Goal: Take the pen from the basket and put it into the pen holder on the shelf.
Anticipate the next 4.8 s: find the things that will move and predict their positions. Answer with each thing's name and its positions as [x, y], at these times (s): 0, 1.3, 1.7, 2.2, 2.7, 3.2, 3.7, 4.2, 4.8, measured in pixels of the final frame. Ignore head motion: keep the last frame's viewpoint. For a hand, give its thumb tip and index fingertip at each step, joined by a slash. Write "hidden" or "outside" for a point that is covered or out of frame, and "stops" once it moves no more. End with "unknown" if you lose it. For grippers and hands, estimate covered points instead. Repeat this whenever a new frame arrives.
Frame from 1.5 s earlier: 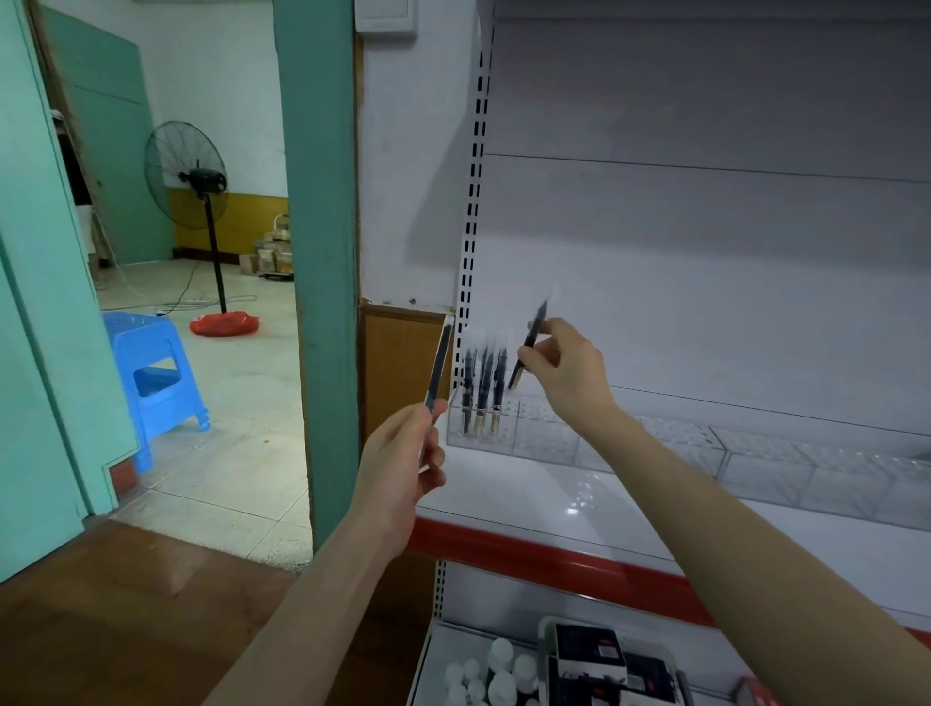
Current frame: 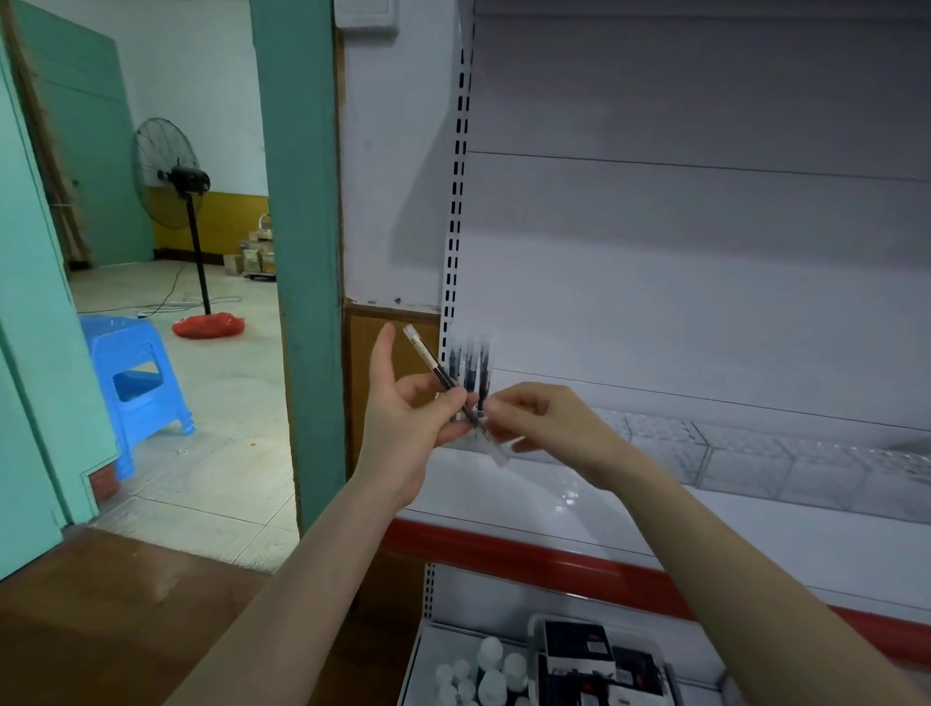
black pen with clear cap: [454, 390] [504, 369] [499, 378] [500, 386] [497, 409] stops
left hand: [463, 391]/[397, 319] [539, 531]/[510, 495] [542, 536]/[514, 497] [546, 534]/[511, 497] [535, 530]/[507, 492] outside outside outside outside
right hand: [480, 406]/[478, 414] [517, 331]/[513, 328] [510, 342]/[503, 342] [511, 358]/[514, 356] [589, 431]/[580, 437] outside outside outside outside

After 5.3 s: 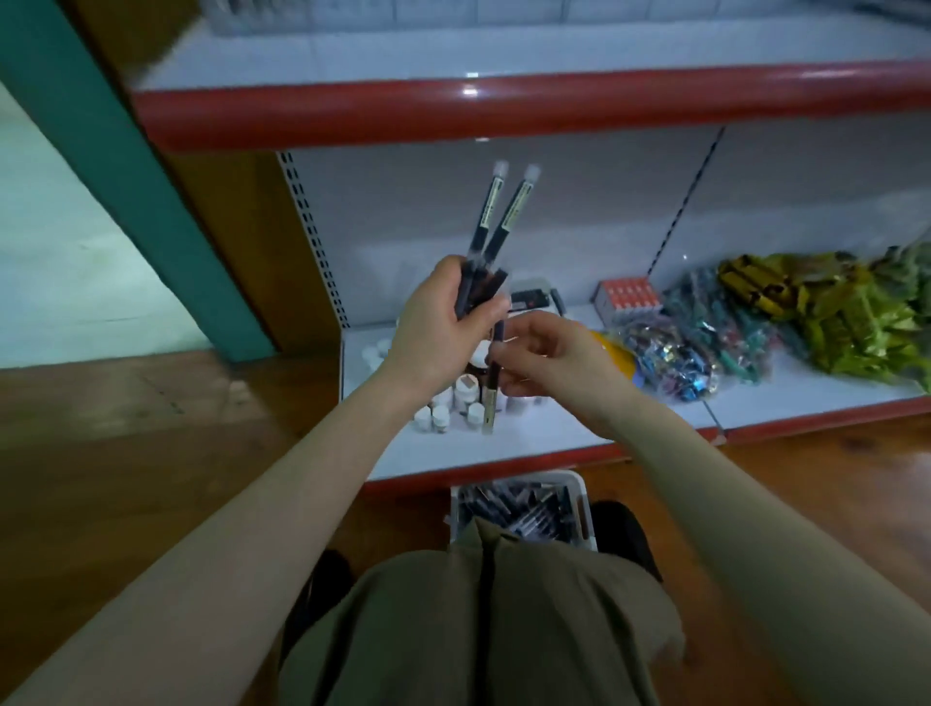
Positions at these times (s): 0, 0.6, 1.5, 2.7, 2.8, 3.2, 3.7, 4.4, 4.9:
black pen with clear cap: [495, 364] [414, 147] outside outside outside outside outside hidden hidden
black pen with clear cap: hidden [329, 154] outside outside outside outside outside outside outside
black pen with clear cap: [492, 250] outside outside outside outside outside outside outside outside
black pen with clear cap: [477, 245] outside outside outside outside outside outside outside outside
left hand: [506, 291]/[491, 278] [313, 20]/[327, 12] outside outside outside outside outside outside outside
right hand: [490, 348]/[492, 345] [406, 76]/[409, 93] outside outside outside outside outside outside outside

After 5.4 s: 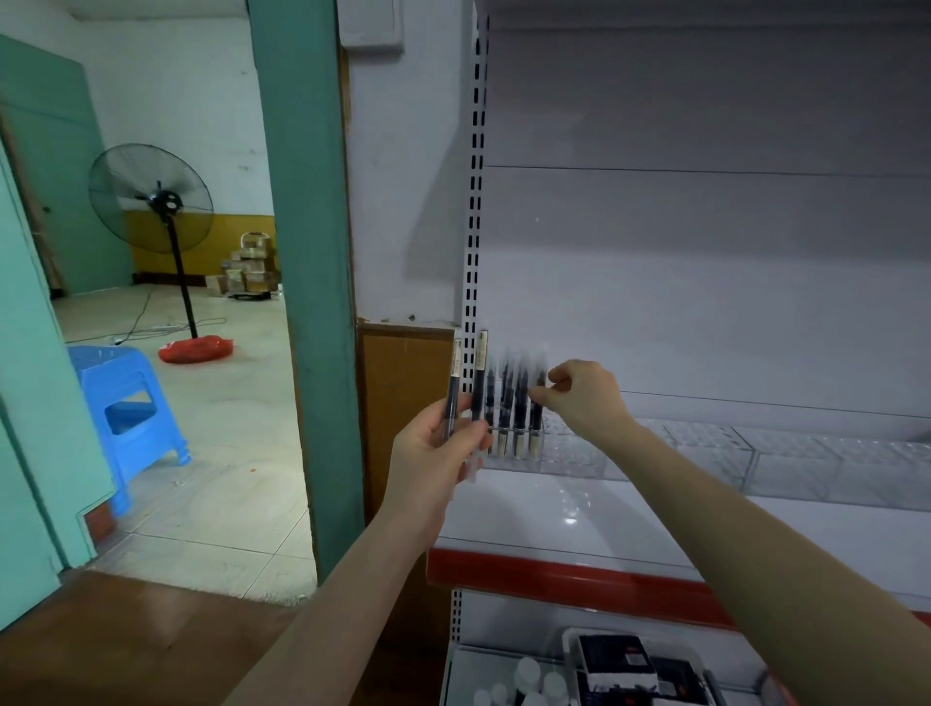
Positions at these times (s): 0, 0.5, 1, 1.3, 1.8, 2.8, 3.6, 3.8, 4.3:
black pen with clear cap: [477, 399] [529, 389] [538, 394] [538, 405] [602, 354] [549, 400] [559, 395] [559, 395] hidden
black pen with clear cap: [452, 396] [477, 405] [484, 397] [488, 388] [507, 392] [503, 431] [586, 398] [586, 402] [563, 375]
left hand: [483, 417]/[482, 393] [518, 427]/[512, 412] [525, 416]/[520, 404] [514, 390]/[526, 400] [498, 410]/[500, 392] [505, 418]/[483, 375] [538, 419]/[527, 414] [564, 464]/[545, 438] [585, 551]/[549, 513]
right hand: [533, 383]/[552, 383] [535, 365]/[529, 371] [551, 400]/[538, 365] [550, 405]/[540, 385] [606, 341]/[603, 347] [548, 390]/[556, 405] [620, 374]/[624, 383] [615, 365]/[611, 367] [573, 337]/[572, 332]

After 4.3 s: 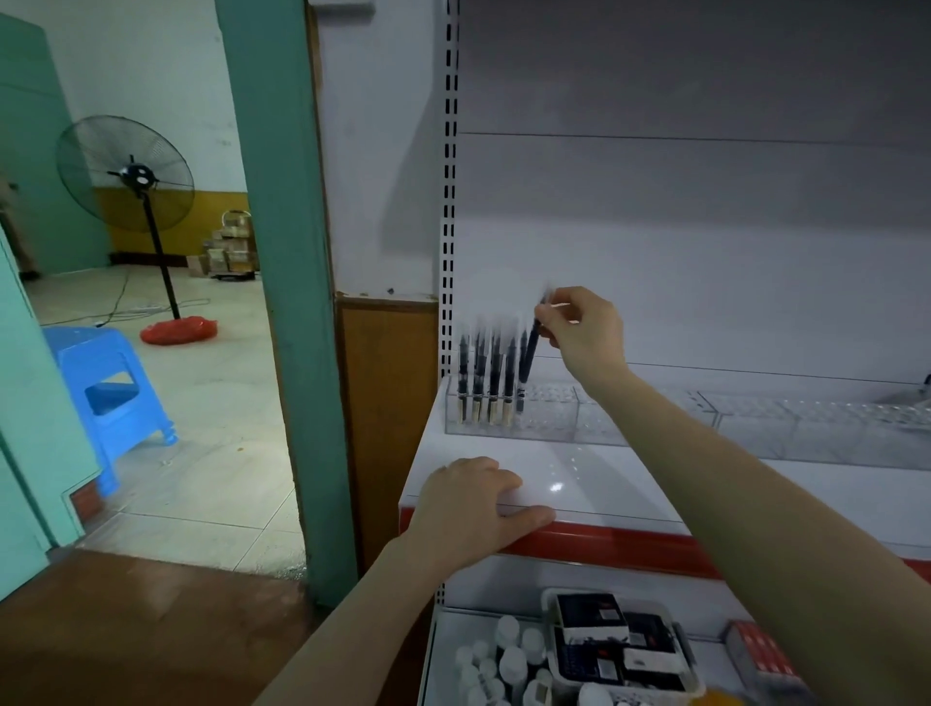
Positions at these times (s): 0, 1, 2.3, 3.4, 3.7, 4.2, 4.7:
black pen with clear cap: [532, 341] [521, 373] hidden hidden hidden hidden hidden
black pen with clear cap: hidden hidden outside outside outside outside [700, 654]
black pen with clear cap: hidden hidden hidden outside outside outside [670, 657]
black pen with clear cap: hidden hidden hidden outside outside outside [636, 639]
black pen with clear cap: hidden hidden hidden outside outside outside [581, 672]
left hand: [551, 507]/[519, 474] [551, 504]/[522, 470] outside outside outside outside outside
right hand: [543, 303]/[542, 299] [563, 365]/[566, 363] outside outside outside outside [739, 583]/[745, 581]

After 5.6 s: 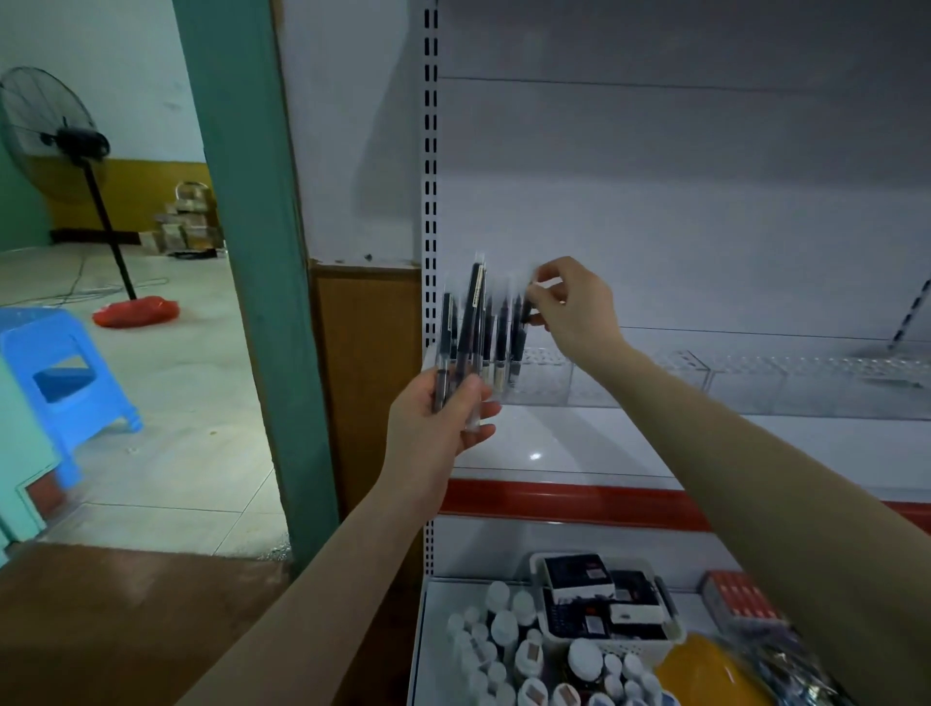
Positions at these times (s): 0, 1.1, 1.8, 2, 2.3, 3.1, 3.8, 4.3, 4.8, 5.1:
black pen with clear cap: [483, 342] [528, 313] [541, 299] [541, 298] [546, 298] [530, 334] [532, 332] [533, 331] [533, 331] hidden
black pen with clear cap: [470, 320] [462, 287] [465, 321] [472, 328] [473, 333] [475, 340] [531, 328] [558, 317] [558, 295] [539, 307]
black pen with clear cap: [444, 352] [450, 312] [440, 316] [447, 320] [450, 325] [452, 332] [489, 343] [474, 333] [465, 341] [467, 358]
left hand: [473, 371]/[480, 364] [473, 315]/[491, 332] [478, 347]/[470, 311] [487, 353]/[474, 311] [487, 359]/[480, 323] [488, 361]/[479, 327] [525, 372]/[519, 338] [481, 333]/[501, 335] [484, 354]/[478, 319] [473, 341]/[487, 340]
right hand: [533, 282]/[532, 277] [546, 312]/[543, 304] [550, 277]/[549, 268] [547, 277]/[546, 268] [553, 277]/[551, 270] [532, 320]/[536, 315] [540, 286]/[538, 282] [549, 311]/[547, 301] [562, 275]/[562, 271] [541, 291]/[539, 291]

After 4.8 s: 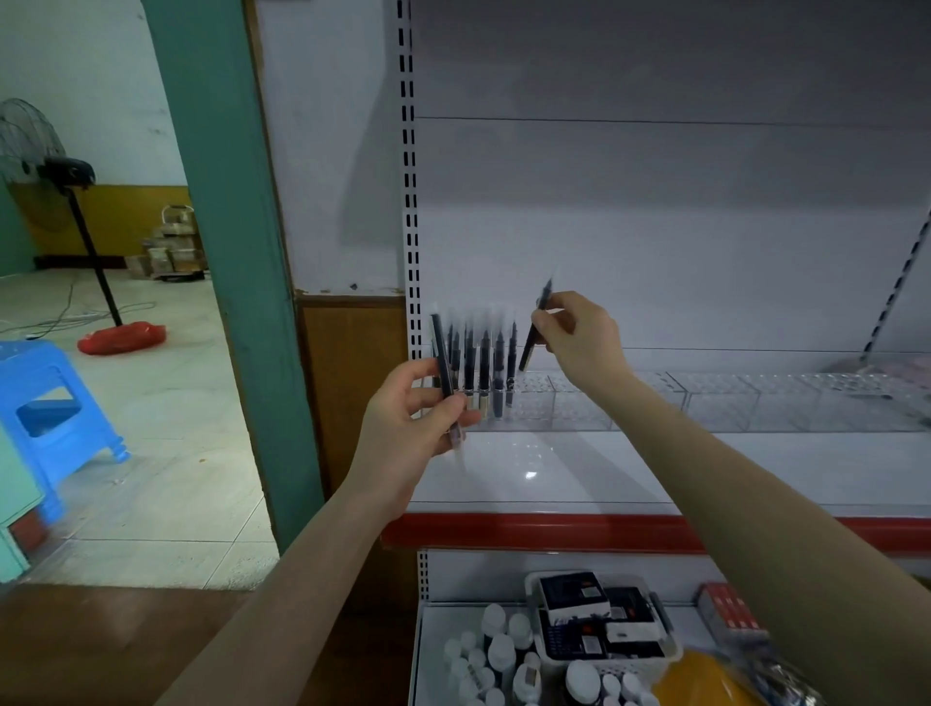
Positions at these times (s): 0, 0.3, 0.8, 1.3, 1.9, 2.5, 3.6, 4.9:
black pen with clear cap: [535, 326] [518, 338] [514, 364] [513, 360] [513, 360] hidden hidden hidden
black pen with clear cap: [445, 378] [448, 394] [452, 394] [457, 387] [559, 350] [516, 357] [516, 361] hidden
left hand: [464, 390]/[456, 356] [453, 377]/[466, 376] [453, 385]/[444, 350] [425, 366]/[408, 346] [535, 477]/[500, 417] [532, 484]/[506, 463] [531, 485]/[506, 461] outside
right hand: [539, 306]/[539, 301] [520, 322]/[519, 320] [515, 354]/[523, 366] [568, 363]/[554, 360] [585, 328]/[583, 328] [516, 333]/[517, 331] [520, 339]/[522, 343] outside

